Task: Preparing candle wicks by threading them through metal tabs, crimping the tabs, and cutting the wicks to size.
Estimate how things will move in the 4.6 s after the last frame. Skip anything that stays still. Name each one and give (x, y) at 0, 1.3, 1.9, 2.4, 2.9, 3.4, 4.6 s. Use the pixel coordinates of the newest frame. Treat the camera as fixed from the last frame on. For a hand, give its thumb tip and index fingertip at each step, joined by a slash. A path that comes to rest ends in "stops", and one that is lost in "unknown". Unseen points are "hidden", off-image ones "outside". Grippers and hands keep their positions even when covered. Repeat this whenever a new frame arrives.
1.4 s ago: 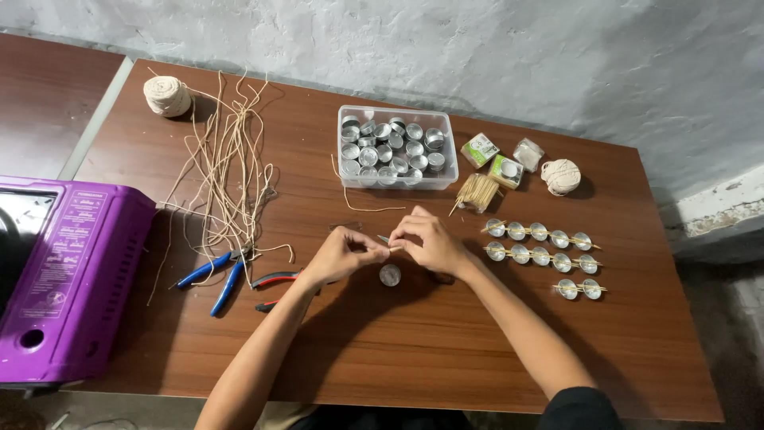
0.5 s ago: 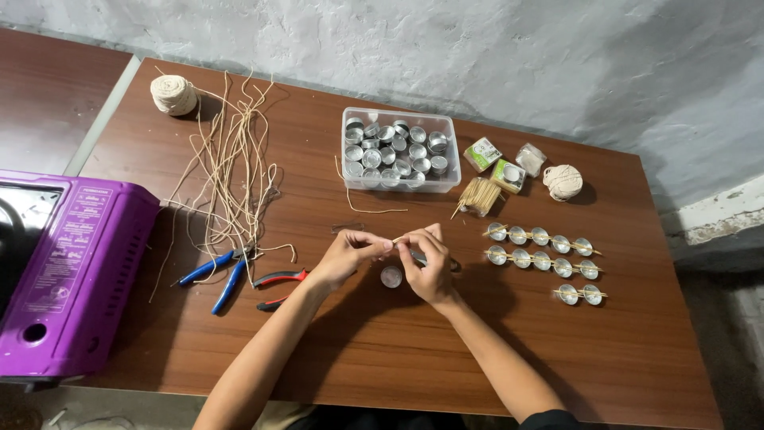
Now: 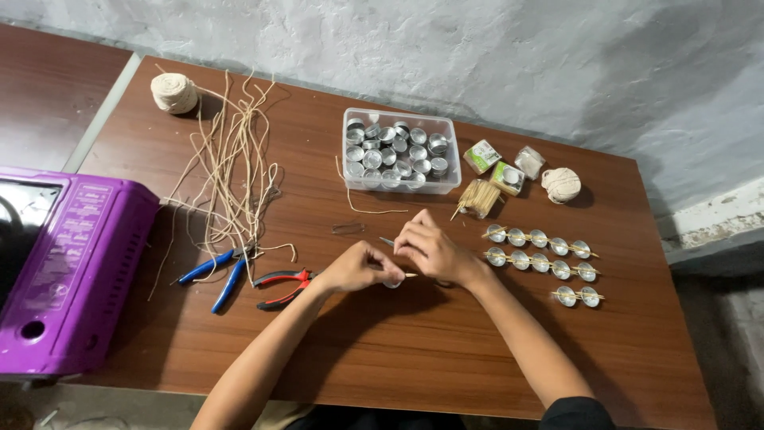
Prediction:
wooden toothpick wick holder: (403, 275) (399, 244) (398, 244) (398, 244) (396, 244) (408, 238) (336, 232)
red and black needle-nose pliers: (301, 279) (301, 279) (301, 279) (301, 279) (301, 279) (318, 276) (333, 265)
left hand: (400, 282)/(402, 277) (402, 253)/(401, 244) (394, 243)/(390, 237) (396, 246)/(395, 240) (387, 253)/(388, 241) (323, 284)/(314, 270) (323, 237)/(324, 230)
right hand: (393, 252)/(400, 252) (404, 245)/(400, 243) (403, 248)/(400, 242) (400, 246)/(398, 240) (404, 248)/(404, 243) (415, 245)/(416, 239) (347, 248)/(348, 233)

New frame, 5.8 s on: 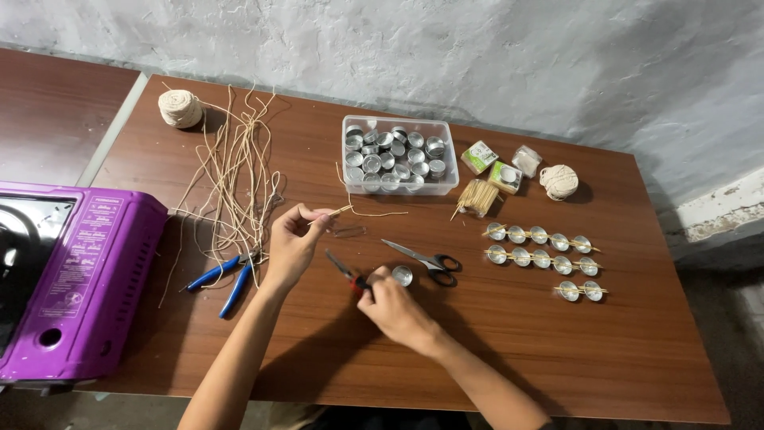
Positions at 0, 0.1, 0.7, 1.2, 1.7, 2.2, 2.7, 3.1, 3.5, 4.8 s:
wooden toothpick wick holder: (333, 214) (335, 212) (396, 212) (394, 211) (392, 211) (392, 213) (390, 213) (380, 209) (386, 212) (388, 218)
red and black needle-nose pliers: (357, 283) (371, 276) (418, 250) stops
left hand: (331, 215)/(324, 221) (331, 214)/(325, 220) (389, 215)/(385, 218) (392, 213)/(389, 217) (388, 214)/(386, 221) (388, 216)/(387, 220) (387, 216)/(386, 220) (374, 211)/(374, 218) (380, 213)/(380, 226) (385, 217)/(382, 229)
right hand: (361, 293)/(365, 289) (383, 282)/(382, 284) (429, 259)/(423, 266) (424, 258)/(424, 265) stops

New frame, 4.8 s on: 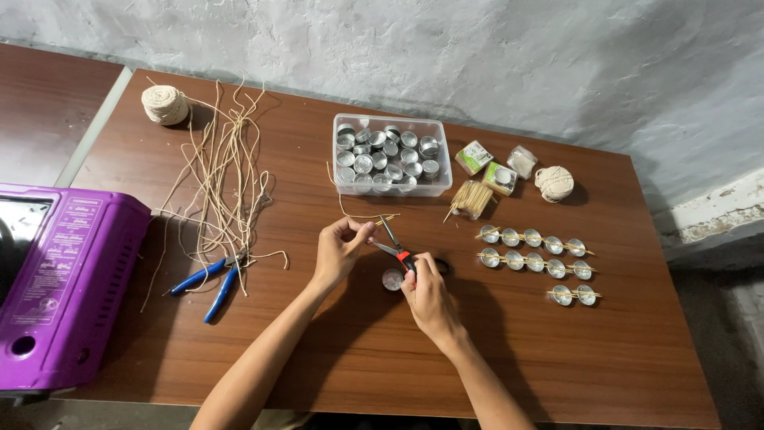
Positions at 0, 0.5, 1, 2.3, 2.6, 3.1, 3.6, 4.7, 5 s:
wooden toothpick wick holder: (376, 223) (376, 223) (375, 223) (358, 261) (363, 270) stops
red and black needle-nose pliers: (402, 256) (403, 254) (403, 255) (434, 247) (405, 254) (330, 288) (303, 297) hidden hidden
black-handled scissors: (393, 251) (393, 251) (393, 251) (393, 251) (393, 251) (393, 251) (393, 251) (430, 260) (429, 258)
left hand: (374, 222)/(371, 233) (374, 224)/(371, 234) (372, 223)/(371, 233) (356, 263)/(345, 260) (356, 264)/(351, 254) (330, 298)/(330, 310) (298, 304)/(291, 312) (377, 214)/(372, 210) (385, 211)/(384, 209)
right hand: (412, 270)/(411, 274) (413, 269)/(410, 272) (412, 270)/(410, 272) (449, 258)/(442, 270) (412, 265)/(402, 270) (333, 315)/(343, 304) (367, 270)/(362, 263) (438, 287)/(436, 271) (428, 288)/(421, 261)

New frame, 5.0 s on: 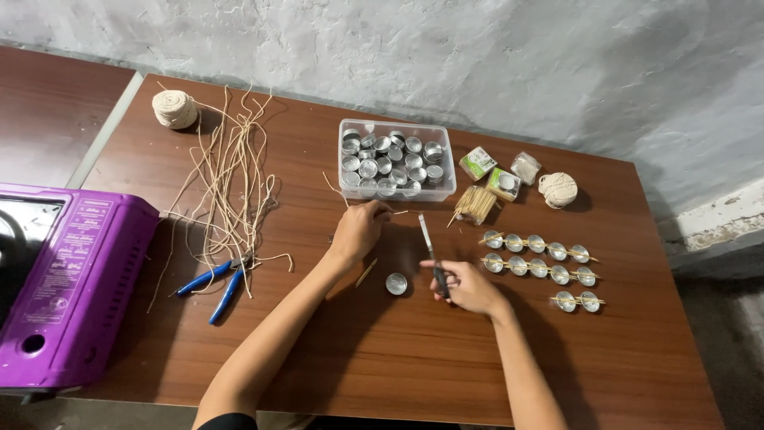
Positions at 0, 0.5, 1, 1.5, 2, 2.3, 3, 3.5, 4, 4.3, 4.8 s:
wooden toothpick wick holder: (366, 272) (366, 272) (366, 272) (366, 272) (369, 267) (367, 262) (372, 236) (380, 246) (387, 250) (391, 250) (397, 251)
black-handled scissors: (433, 259) (415, 244) (419, 236) (441, 243) (439, 240) (433, 249) (423, 232) stops
short cut wick piece: hidden hidden hidden (404, 236) (404, 236) (404, 236) (402, 234) (400, 254) (397, 258) hidden hidden
left hand: (390, 214)/(388, 212) (397, 222)/(397, 222) (396, 228)/(399, 225) (388, 218)/(386, 210) (367, 275)/(356, 269) (363, 262)/(355, 263) (374, 237)/(373, 218) (373, 236)/(374, 237) (381, 238)/(377, 243) (380, 241)/(376, 246) (385, 249)/(380, 255)
right hand: (431, 291)/(425, 265) (407, 265)/(405, 258) (406, 257)/(409, 273) (428, 276)/(430, 264) (438, 271)/(450, 249) (437, 279)/(448, 263) (405, 238)/(411, 241) (401, 258)/(402, 246) (396, 261)/(398, 249) (395, 254)/(396, 257) (407, 254)/(404, 259)

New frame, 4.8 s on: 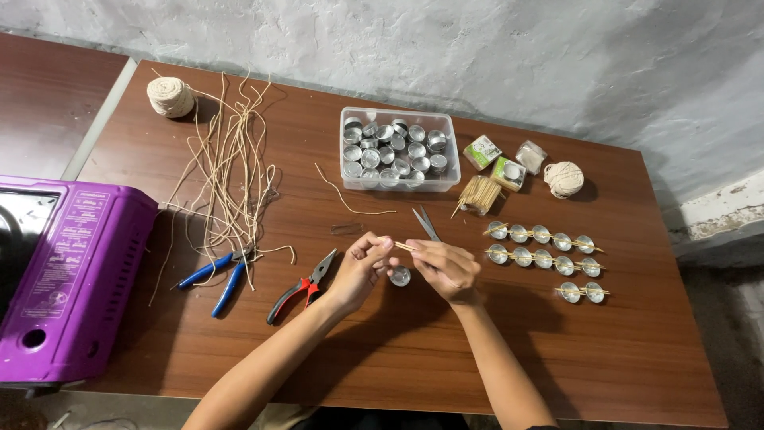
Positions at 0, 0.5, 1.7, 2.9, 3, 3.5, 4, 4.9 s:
wooden toothpick wick holder: (401, 246) (398, 244) (397, 244) (396, 249) (397, 252) (404, 258) (403, 264) (401, 274)
left hand: (389, 243)/(384, 250) (393, 244)/(387, 251) (394, 243)/(388, 245) (390, 253)/(393, 248) (386, 253)/(391, 254) (392, 259)/(389, 260) (391, 268)/(392, 263) (392, 276)/(394, 268)
right hand: (412, 250)/(409, 255) (404, 246)/(402, 250) (401, 240)/(395, 239) (405, 248)/(401, 245) (402, 250)/(396, 248) (412, 256)/(407, 255) (410, 263)/(407, 258) (411, 274)/(407, 272)

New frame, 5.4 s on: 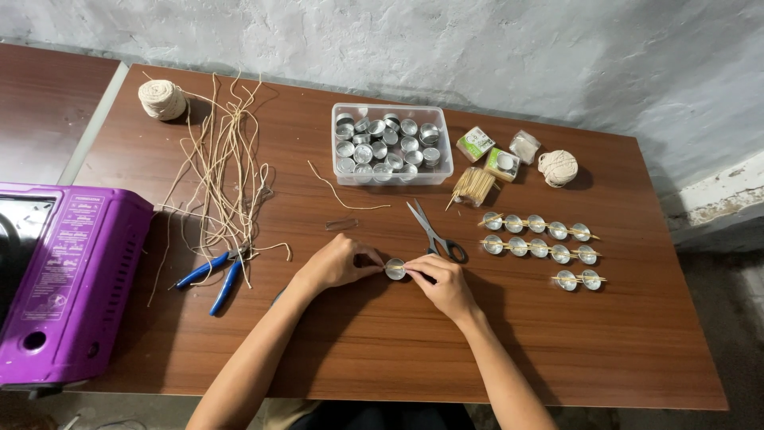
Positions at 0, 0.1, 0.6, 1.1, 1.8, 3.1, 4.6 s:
small metal tealight cup: (395, 269) (395, 269) (395, 269) (395, 269) (404, 269) (553, 270) (553, 275)
wooden toothpick wick holder: (395, 268) (395, 268) (395, 268) (394, 269) (403, 269) (553, 271) (553, 275)
left hand: (383, 270)/(386, 264) (383, 270)/(385, 264) (382, 271)/(383, 262) (377, 281)/(376, 256) (366, 282)/(365, 255) (383, 280)/(381, 252) (374, 284)/(375, 256)
right hand: (408, 269)/(402, 269) (408, 269)/(402, 268) (407, 270)/(403, 268) (403, 280)/(407, 254) (407, 284)/(410, 261) (551, 289)/(553, 264) (436, 197)/(437, 188)

